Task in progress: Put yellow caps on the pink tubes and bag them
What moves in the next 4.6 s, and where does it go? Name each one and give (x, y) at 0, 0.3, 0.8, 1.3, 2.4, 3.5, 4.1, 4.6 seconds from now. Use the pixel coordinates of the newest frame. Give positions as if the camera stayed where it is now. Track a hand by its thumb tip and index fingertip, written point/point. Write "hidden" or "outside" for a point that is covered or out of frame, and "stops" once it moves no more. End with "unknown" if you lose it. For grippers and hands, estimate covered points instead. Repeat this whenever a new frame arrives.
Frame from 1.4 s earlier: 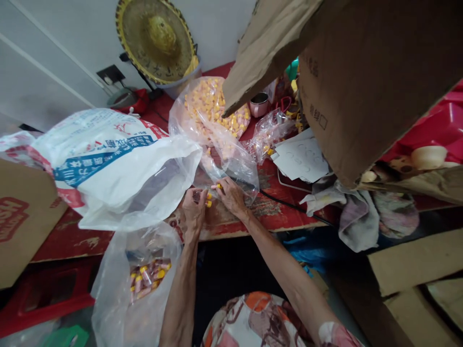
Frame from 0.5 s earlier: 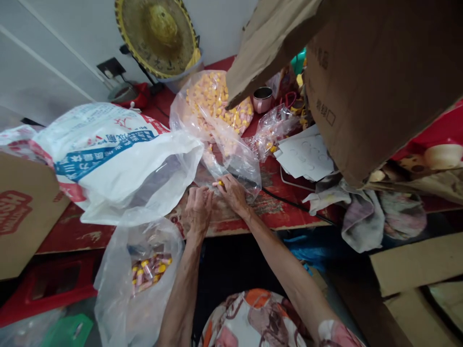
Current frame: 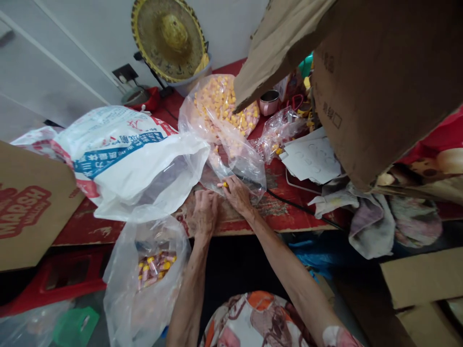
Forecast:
bunch of pink tubes with yellow caps: (210, 197) (209, 196) (209, 201) (213, 202) hidden (201, 198) (205, 198) (208, 198)
left hand: (213, 193)/(213, 192) (209, 190)/(205, 185) (207, 192)/(203, 184) (211, 193)/(210, 187) (212, 194)/(212, 188) (200, 187)/(200, 191) (216, 193)/(215, 189) (208, 190)/(207, 192)

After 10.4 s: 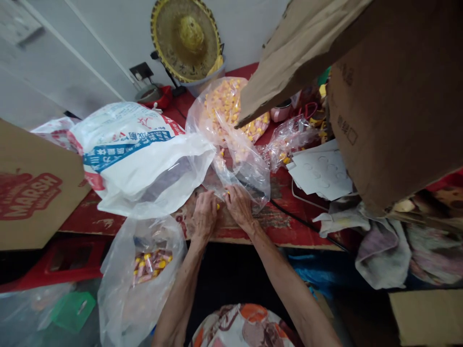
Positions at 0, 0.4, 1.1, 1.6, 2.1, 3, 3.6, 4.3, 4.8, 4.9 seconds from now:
bunch of pink tubes with yellow caps: (216, 205) (212, 208) (205, 212) (213, 206) hidden hidden hidden hidden hidden hidden
left hand: (211, 196)/(212, 193) (218, 200)/(221, 197) (203, 200)/(203, 197) (210, 197)/(212, 195) (210, 202)/(213, 199) (135, 240)/(137, 238) (184, 179)/(182, 171) (186, 186)/(187, 182) (202, 200)/(209, 197) (201, 200)/(208, 197)
right hand: (226, 192)/(222, 190) (227, 192)/(225, 188) (226, 192)/(225, 191) (225, 192)/(225, 191) (227, 191)/(226, 190) (226, 194)/(228, 192) (225, 194)/(230, 191) (213, 197)/(222, 191) (217, 194)/(222, 194) (217, 194)/(221, 196)

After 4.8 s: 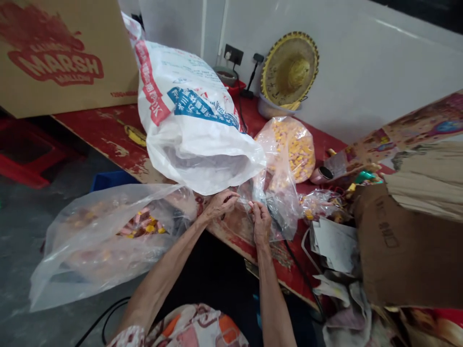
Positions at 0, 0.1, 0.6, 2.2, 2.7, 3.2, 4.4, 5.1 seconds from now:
right hand: (254, 203)/(249, 204) (254, 203)/(248, 205) (255, 207)/(247, 201) (273, 203)/(268, 195) unknown

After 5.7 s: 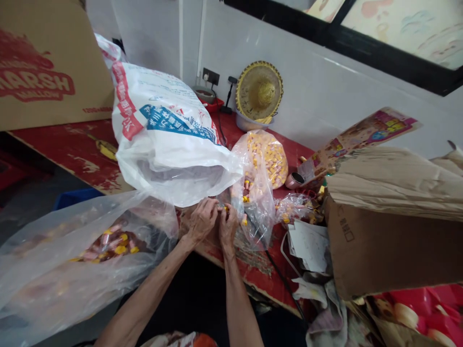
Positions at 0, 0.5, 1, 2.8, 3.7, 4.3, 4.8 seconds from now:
pink tube with yellow cap: (225, 208) (223, 209) (221, 209) (208, 208) (218, 220) hidden hidden
left hand: (214, 207)/(218, 206) (216, 210)/(220, 210) (213, 208)/(216, 209) (209, 195)/(205, 197) (225, 208)/(225, 207) (223, 212)/(223, 213) (226, 211)/(227, 212)

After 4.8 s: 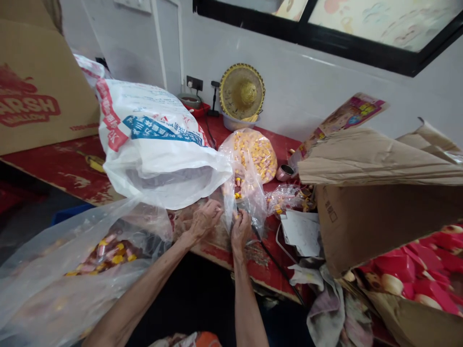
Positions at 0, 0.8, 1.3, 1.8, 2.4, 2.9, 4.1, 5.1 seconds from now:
pink tube with yellow cap: (237, 216) (243, 213) (221, 208) (221, 211) stops
right hand: (242, 214)/(237, 209) (242, 213)/(241, 209) (222, 208)/(218, 208) stops

